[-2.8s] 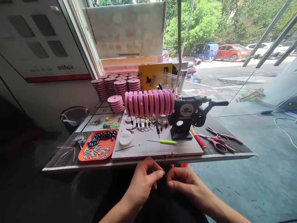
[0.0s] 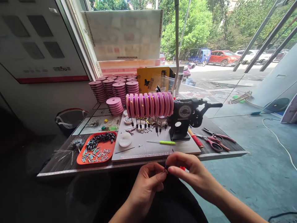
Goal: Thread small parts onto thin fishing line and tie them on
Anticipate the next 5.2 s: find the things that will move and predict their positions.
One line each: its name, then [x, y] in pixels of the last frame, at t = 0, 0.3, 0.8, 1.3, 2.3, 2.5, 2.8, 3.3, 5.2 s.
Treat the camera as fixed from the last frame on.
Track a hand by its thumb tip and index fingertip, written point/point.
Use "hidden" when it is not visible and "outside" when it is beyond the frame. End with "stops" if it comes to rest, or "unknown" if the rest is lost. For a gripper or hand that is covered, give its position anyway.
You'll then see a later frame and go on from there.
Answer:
thin fishing line: [166, 169] [166, 169] [167, 163] [160, 162] [143, 163] [143, 164] [140, 168] [140, 187] [140, 184]
short piece of dark thread: [125, 150] [125, 150] [125, 150] [125, 150] [143, 165] [143, 166] [143, 171] [145, 183] [138, 183]
left hand: [169, 172]/[164, 174] [168, 173]/[165, 174] [168, 166]/[168, 170] [159, 163]/[156, 169] [137, 164]/[140, 164] [138, 163]/[140, 164] [138, 166]/[138, 167] outside [140, 206]/[141, 208]
right hand: [166, 167]/[168, 172] [165, 180]/[164, 185] [178, 149]/[179, 158] [170, 156]/[171, 163] [148, 162]/[150, 163] [149, 163]/[150, 165] [143, 175]/[139, 180] [145, 161]/[161, 183] unknown

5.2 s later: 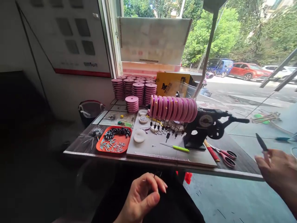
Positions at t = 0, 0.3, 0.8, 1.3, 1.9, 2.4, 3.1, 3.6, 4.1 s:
needle-nose pliers with pink handles: hidden [181, 194] [177, 188] [242, 148] [233, 149] stops
wooden spool of red thread: [212, 152] [212, 152] [212, 152] [212, 152] [216, 150] [172, 155] [168, 154] [211, 151] [211, 151]
thin fishing line: [159, 175] [160, 178] [157, 178] [159, 174] [160, 176] hidden hidden [156, 169] [159, 175]
short piece of dark thread: [155, 175] [156, 178] [156, 179] [156, 175] [157, 177] hidden hidden hidden [163, 189]
left hand: [159, 194]/[158, 197] [159, 197]/[158, 200] [162, 200]/[160, 204] [162, 197]/[160, 202] [163, 200]/[162, 205] [168, 161]/[170, 166] [173, 172]/[170, 175] [160, 169]/[160, 169] [161, 174]/[159, 179]

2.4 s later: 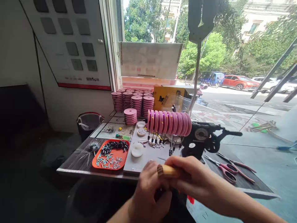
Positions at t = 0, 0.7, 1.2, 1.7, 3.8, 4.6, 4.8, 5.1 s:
pink-handled scissors: [225, 170] [225, 170] [225, 170] hidden [244, 175] [231, 173] stops
wooden spool of red thread: [171, 172] [168, 169] [212, 166] stops
thin fishing line: hidden hidden [156, 187] [159, 194] [155, 192] hidden hidden hidden
short piece of dark thread: hidden hidden hidden [164, 211] [158, 209] [149, 178] [147, 173] [145, 166]
left hand: [167, 179]/[169, 184] [173, 191]/[170, 194] [160, 187]/[160, 187] [161, 192]/[159, 198] [160, 192]/[160, 194] [144, 176]/[148, 180] [144, 166]/[149, 171] [140, 143]/[142, 145]
right hand: [168, 173]/[170, 179] [167, 158]/[170, 158] [224, 163]/[226, 169] unknown

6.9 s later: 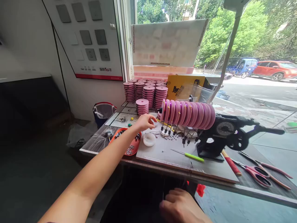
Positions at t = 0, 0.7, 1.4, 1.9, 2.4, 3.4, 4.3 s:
left hand: [157, 123]/[158, 122] [159, 177]/[155, 166] [165, 194]/[159, 174] [168, 201]/[163, 180] [164, 193]/[164, 186] [165, 190]/[163, 194] [162, 191]/[162, 195]
right hand: [162, 203]/[170, 215] [175, 204]/[170, 212] [166, 190]/[161, 193] [166, 188]/[163, 194] [170, 188]/[166, 193] [170, 188]/[168, 197] [169, 188]/[166, 196]

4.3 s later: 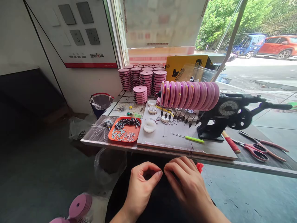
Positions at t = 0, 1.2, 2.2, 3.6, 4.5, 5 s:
green lighter: [134, 115] [134, 115] [119, 113] [103, 179] [103, 168] [108, 163]
thin fishing line: [163, 171] [163, 173] [113, 172] [108, 189] [107, 186] [111, 183]
left hand: [163, 171]/[162, 175] [162, 173]/[163, 179] [115, 171]/[112, 180] [109, 190]/[107, 195] [104, 186]/[106, 193] [110, 185]/[109, 190]
right hand: [168, 168]/[166, 175] [168, 170]/[164, 173] [120, 118]/[121, 116] [110, 173]/[116, 190] [105, 184]/[108, 184] [110, 173]/[113, 180]

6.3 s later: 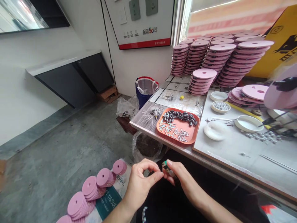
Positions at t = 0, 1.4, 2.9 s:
pink-handled scissors: hidden [216, 204] [193, 206]
green lighter: [168, 169] [237, 216] [206, 209]
thin fishing line: [163, 173] [180, 192] [172, 189]
left hand: [163, 172]/[159, 177] [183, 193]/[176, 194] [175, 193]/[167, 193]
right hand: [165, 160]/[169, 180] outside/[221, 220] [199, 222]/[206, 221]

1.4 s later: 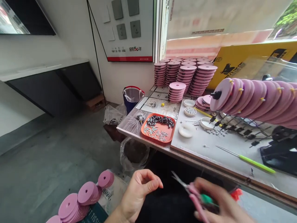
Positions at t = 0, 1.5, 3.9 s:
pink-handled scissors: [193, 193] [174, 197] outside
green lighter: [207, 199] [184, 198] outside
thin fishing line: [160, 182] [154, 181] [168, 180]
left hand: [162, 182]/[158, 185] [155, 183]/[150, 186] [171, 179]/[168, 178]
right hand: [188, 211]/[195, 203] [177, 209]/[183, 207] [193, 175]/[190, 179]

